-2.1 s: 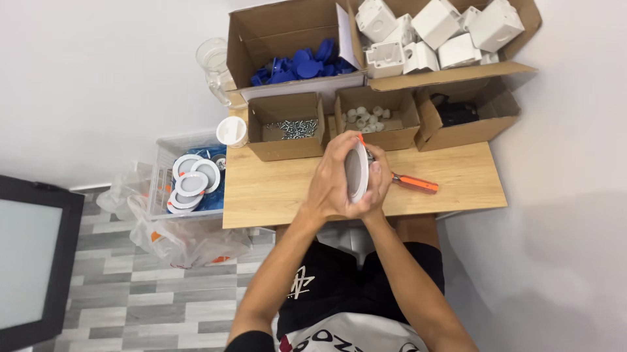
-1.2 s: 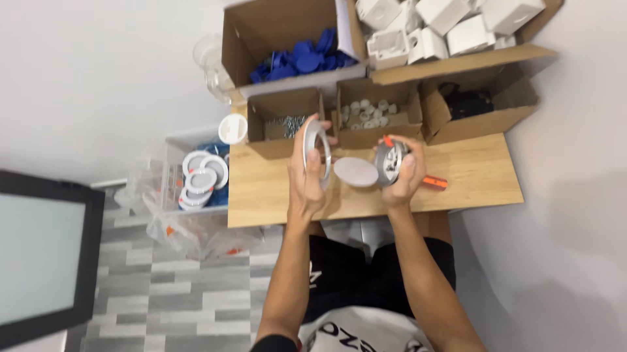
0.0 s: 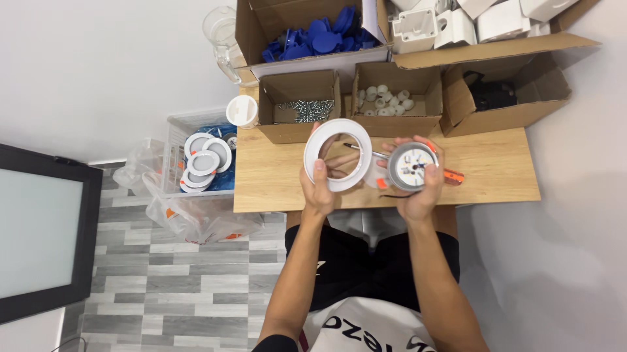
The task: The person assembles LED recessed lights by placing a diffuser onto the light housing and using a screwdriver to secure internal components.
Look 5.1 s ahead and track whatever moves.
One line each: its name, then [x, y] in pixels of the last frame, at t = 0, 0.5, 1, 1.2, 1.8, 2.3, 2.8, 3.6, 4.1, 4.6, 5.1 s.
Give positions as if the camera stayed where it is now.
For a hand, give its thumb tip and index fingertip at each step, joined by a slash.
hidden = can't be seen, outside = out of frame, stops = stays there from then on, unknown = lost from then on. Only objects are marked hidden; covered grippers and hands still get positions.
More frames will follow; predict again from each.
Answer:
white downlight trim ring: [338, 154] [392, 17] outside outside hidden hidden hidden hidden hidden hidden hidden
grey LED housing with orange clips: [412, 166] [431, 192] [428, 217] [442, 219] [403, 217] [341, 205] [339, 175] [352, 181] stops
frosted white diffuser disc: [376, 174] [376, 174] [376, 174] [376, 174] [376, 174] [376, 174] [389, 193] [401, 108] stops
orange-handled screwdriver: [444, 174] [444, 174] [444, 174] [444, 174] [444, 174] [444, 174] [444, 174] [444, 174] [407, 159] [440, 177] [407, 165]
left hand: [319, 166]/[316, 132] [382, 53]/[381, 7] outside outside [408, 251]/[411, 180] [358, 234]/[341, 184] [357, 196]/[329, 157] [365, 203]/[347, 166] [367, 205]/[348, 166] [368, 201]/[361, 176] [368, 200]/[359, 179]
right hand: [438, 169]/[423, 143] [454, 198]/[434, 176] [444, 220]/[421, 201] [461, 223]/[436, 203] [435, 206]/[401, 200] [374, 207]/[353, 192] [382, 218]/[384, 206] [422, 145]/[430, 136] [429, 179]/[435, 170] [493, 183]/[479, 181] [441, 176]/[464, 162]

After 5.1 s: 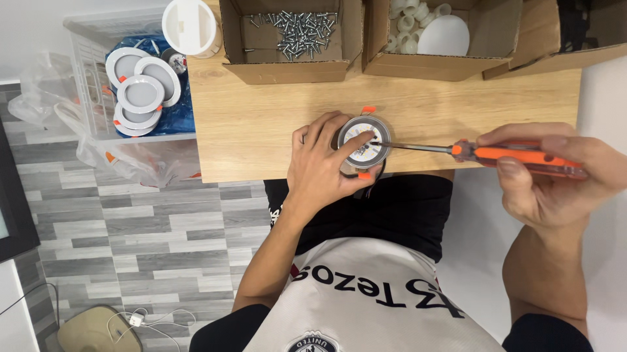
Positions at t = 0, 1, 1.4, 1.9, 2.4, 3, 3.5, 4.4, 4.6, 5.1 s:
orange-handled screwdriver: [470, 151] [411, 158] [416, 137] [421, 157] [412, 192] [435, 137] [408, 148] [351, 170] [366, 194] [433, 139]
left hand: [381, 169]/[372, 142] [378, 170]/[367, 134] [382, 171]/[364, 135] [381, 174]/[363, 136] [375, 176]/[366, 136] [380, 175]/[366, 138] [379, 174]/[368, 137] [366, 176]/[363, 149] [373, 186]/[369, 138] [384, 179]/[367, 136]
right hand: [508, 162]/[553, 150] [396, 181]/[410, 145] [396, 156]/[426, 115] [415, 173]/[417, 157] [419, 222]/[407, 197] [433, 149]/[471, 105] [397, 171]/[391, 151] [398, 168]/[346, 159] [388, 170]/[348, 177] [435, 146]/[462, 112]

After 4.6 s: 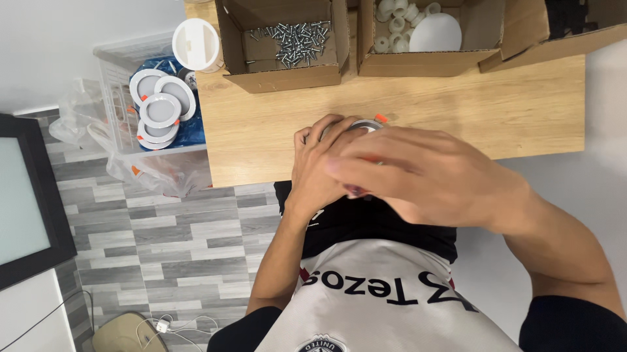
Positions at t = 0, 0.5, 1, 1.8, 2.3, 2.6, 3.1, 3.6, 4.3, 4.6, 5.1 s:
grey LED housing with orange clips: [364, 143] [363, 147] [364, 146] [362, 147] [357, 144] [353, 147] [352, 158] hidden outside outside outside
orange-handled screwdriver: [357, 188] [417, 131] [403, 139] [400, 140] [394, 172] [523, 186] [591, 105] outside outside outside outside
left hand: [373, 184]/[367, 137] [382, 176]/[364, 135] [382, 174]/[368, 134] [382, 175]/[360, 132] [379, 170]/[353, 133] [373, 176]/[351, 139] [379, 204]/[334, 121] unknown
right hand: [377, 164]/[335, 171] [422, 139]/[438, 102] [395, 158]/[395, 129] [369, 147]/[409, 115] [379, 172]/[435, 158] outside outside unknown

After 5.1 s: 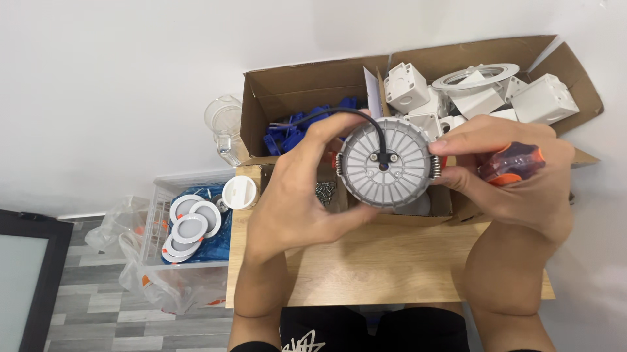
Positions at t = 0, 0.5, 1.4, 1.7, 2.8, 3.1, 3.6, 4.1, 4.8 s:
grey LED housing with orange clips: [386, 163] [385, 165] [393, 183] [394, 179] [389, 184] [381, 175] [360, 144] [310, 112] [340, 139]
orange-handled screwdriver: [509, 164] [494, 162] [493, 216] [488, 216] [475, 226] [468, 212] [433, 151] [420, 140] [423, 167]
left hand: [384, 206]/[361, 124] [384, 201]/[365, 132] [373, 199]/[380, 217] [376, 201]/[378, 201] [358, 183]/[365, 176] [358, 190]/[367, 164] [367, 174]/[333, 112] [320, 123]/[316, 102] [300, 127]/[293, 128]
right hand: [440, 178]/[445, 152] [423, 198]/[445, 133] [465, 168]/[458, 183] [461, 173]/[452, 184] [447, 190]/[431, 207] [434, 180]/[419, 180] [389, 164]/[397, 135] [388, 141]/[397, 130] [396, 180]/[403, 155]

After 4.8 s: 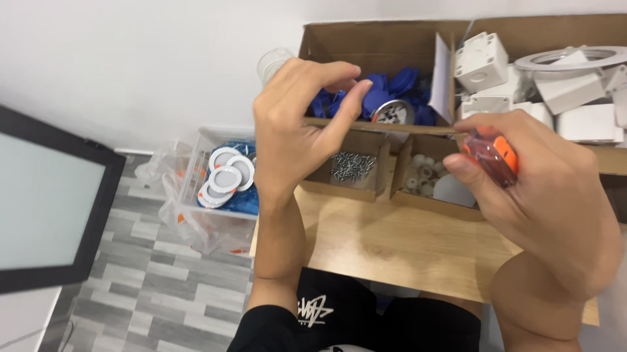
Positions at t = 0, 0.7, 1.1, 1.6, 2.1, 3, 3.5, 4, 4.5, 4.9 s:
orange-handled screwdriver: [488, 154] [349, 250] [403, 248] [440, 249] [432, 249] stops
white downlight trim ring with diffuser: [224, 179] [224, 179] [224, 179] [229, 176] [234, 176] [273, 229] [395, 272] [420, 280] [420, 281] [403, 262]
grey LED housing with orange clips: hidden hidden hidden hidden hidden [269, 234] [410, 274] [441, 282] [440, 291] [425, 290]
left hand: [364, 84]/[358, 84] [237, 247]/[243, 254] [248, 235]/[250, 237] [242, 178]/[221, 166] [249, 181]/[223, 165] [269, 279]/[266, 218] [403, 341]/[421, 293] [443, 349]/[451, 296] [448, 343]/[442, 256] [411, 299]/[423, 230]
right hand: [455, 163]/[468, 137] [357, 268]/[364, 252] [368, 253]/[365, 227] [418, 244]/[411, 228] [412, 244]/[410, 231] [378, 264]/[384, 245] [435, 279]/[415, 239] [440, 317]/[424, 266] [446, 285]/[431, 261] [439, 298]/[431, 262]

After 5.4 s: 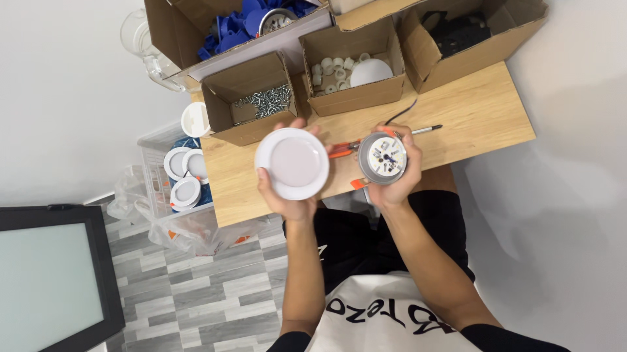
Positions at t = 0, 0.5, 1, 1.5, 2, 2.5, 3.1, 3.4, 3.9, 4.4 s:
orange-handled screwdriver: [364, 144] [364, 144] [364, 144] [364, 144] [371, 141] [469, 150] [403, 138] [395, 141] [388, 135] [380, 144]
white downlight trim ring with diffuser: [292, 163] [263, 173] [270, 165] stops
grey LED housing with orange clips: [383, 157] [383, 165] [366, 191] [326, 206] [307, 199] [339, 186] [351, 172] stops
left hand: [261, 174]/[281, 127] [236, 184]/[222, 171] [336, 243]/[277, 188] [359, 230]/[308, 188] [341, 213]/[293, 183] [370, 205]/[332, 169] [376, 192]/[342, 155] stops
right hand: [410, 142]/[385, 136] [408, 146]/[377, 140] [389, 176]/[362, 169] [356, 190]/[354, 168] [348, 156]/[339, 147] [482, 142]/[490, 111] [399, 149]/[435, 104] [393, 153]/[424, 107] [379, 148]/[407, 93] [378, 157]/[382, 117]

